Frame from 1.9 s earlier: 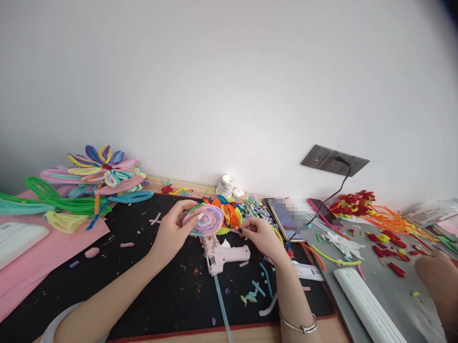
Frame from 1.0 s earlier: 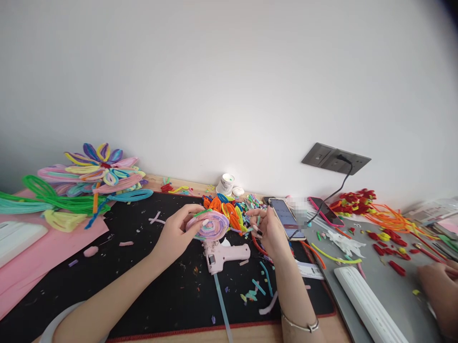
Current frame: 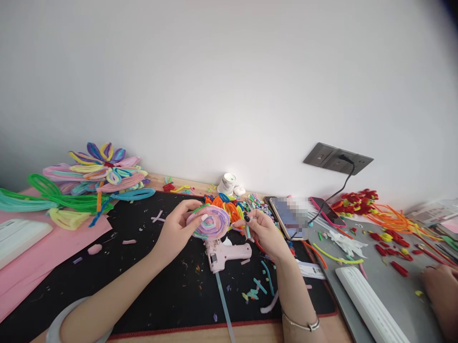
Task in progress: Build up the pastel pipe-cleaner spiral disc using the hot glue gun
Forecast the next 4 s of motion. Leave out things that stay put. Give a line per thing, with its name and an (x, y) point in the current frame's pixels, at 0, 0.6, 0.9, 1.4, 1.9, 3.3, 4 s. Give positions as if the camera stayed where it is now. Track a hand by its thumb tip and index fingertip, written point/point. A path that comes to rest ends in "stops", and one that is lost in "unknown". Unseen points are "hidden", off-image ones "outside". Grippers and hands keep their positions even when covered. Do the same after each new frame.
pastel pipe-cleaner spiral disc: (213, 223) (218, 245) (219, 247) (221, 244) (222, 243) stops
left hand: (205, 214)/(202, 207) (216, 227)/(214, 219) (217, 232)/(215, 223) (216, 236)/(217, 225) (214, 236)/(221, 228) (213, 231)/(220, 225) (214, 234)/(223, 224)
right hand: (246, 216)/(249, 220) (249, 213)/(246, 228) (243, 223)/(239, 221) (245, 221)/(243, 225) (244, 228)/(241, 228) (245, 229)/(237, 228) (243, 226)/(230, 224)

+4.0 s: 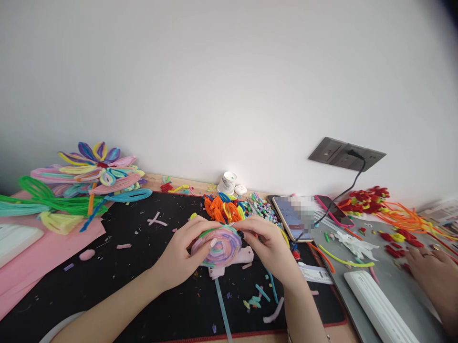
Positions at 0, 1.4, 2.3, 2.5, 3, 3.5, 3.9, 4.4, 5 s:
left hand: (212, 239)/(222, 228) (216, 240)/(218, 237) (215, 239)/(220, 233) (215, 240)/(220, 235) (214, 241)/(217, 241) (214, 240)/(217, 240) (215, 239)/(216, 241) (210, 235)/(213, 234) (211, 235)/(218, 228)

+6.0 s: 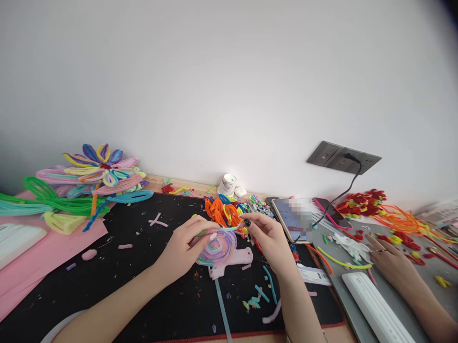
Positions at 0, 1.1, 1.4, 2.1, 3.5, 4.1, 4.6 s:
pastel pipe-cleaner spiral disc: (215, 247) (216, 245) (214, 240) (215, 240) (219, 227) (227, 220) (227, 220)
left hand: (211, 233)/(220, 231) (212, 233)/(221, 228) (210, 229)/(217, 223) (211, 228)/(214, 221) (198, 215)/(195, 203) (191, 204)/(188, 214) (195, 207)/(192, 210)
right hand: (247, 222)/(240, 218) (239, 232)/(227, 230) (229, 237)/(221, 224) (228, 233)/(223, 225) (235, 226)/(233, 217) (242, 220)/(243, 212) (243, 219)/(243, 212)

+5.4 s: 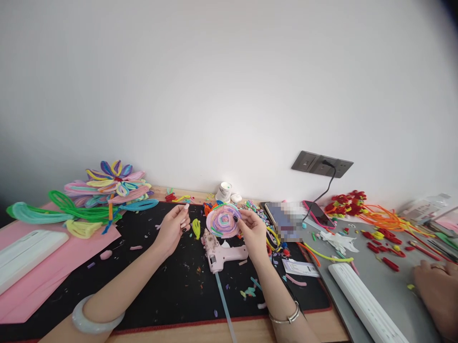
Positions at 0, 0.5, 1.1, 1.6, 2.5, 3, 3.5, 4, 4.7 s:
pastel pipe-cleaner spiral disc: (223, 220) (222, 221) (207, 214) (193, 204) (205, 218) (205, 218) (205, 218) (205, 217) (180, 196)
pink hot glue gun: (220, 254) (220, 254) (220, 254) (217, 251) (238, 219) (238, 218) (239, 218) (240, 219) (216, 247)
left hand: (192, 205)/(187, 213) (194, 207)/(196, 208) (204, 214)/(203, 206) (188, 204)/(182, 194) (198, 217)/(200, 205) (198, 217)/(201, 206) (197, 217)/(201, 206) (197, 216)/(200, 205) (174, 196)/(168, 190)
right hand: (236, 218)/(237, 212) (235, 218)/(236, 213) (227, 227)/(229, 213) (232, 260)/(219, 246) (230, 230)/(230, 232) (229, 231)/(231, 230) (228, 229)/(231, 232) (231, 227)/(232, 233) (220, 262)/(219, 243)

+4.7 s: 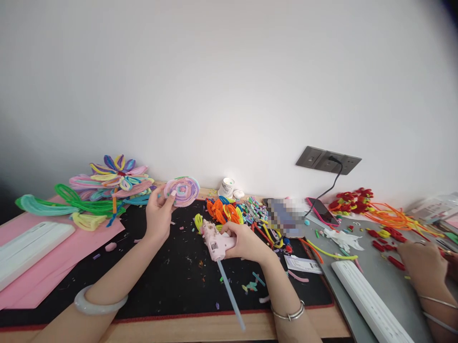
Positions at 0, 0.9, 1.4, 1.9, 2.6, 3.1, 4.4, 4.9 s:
pastel pipe-cleaner spiral disc: (182, 191) (215, 226) (215, 227) (216, 227) (216, 227) (216, 228) (226, 215) (226, 216)
pink hot glue gun: (218, 242) (222, 254) stops
left hand: (176, 191)/(171, 185) (211, 221)/(212, 210) (211, 222)/(213, 210) (212, 222)/(212, 210) (211, 222)/(213, 211) (212, 222)/(213, 211) (205, 212)/(207, 207) (209, 218)/(211, 223)
right hand: (222, 258)/(221, 239) (226, 224)/(225, 213) (226, 224)/(225, 214) (227, 225)/(224, 212) (227, 225)/(223, 214) (227, 225)/(225, 215) (238, 213)/(240, 207) (237, 215)/(240, 207)

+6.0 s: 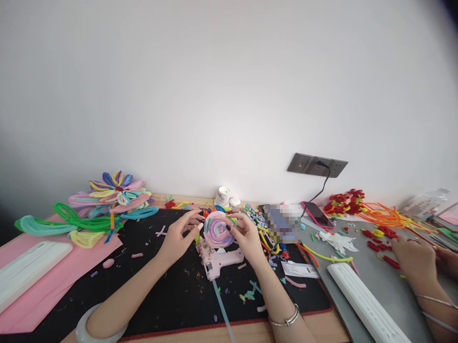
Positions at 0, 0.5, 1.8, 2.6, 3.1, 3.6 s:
pastel pipe-cleaner spiral disc: (218, 230) (209, 247) stops
left hand: (200, 225)/(203, 213) (206, 229)/(211, 230) stops
right hand: (229, 227)/(228, 219) (220, 241)/(214, 231) stops

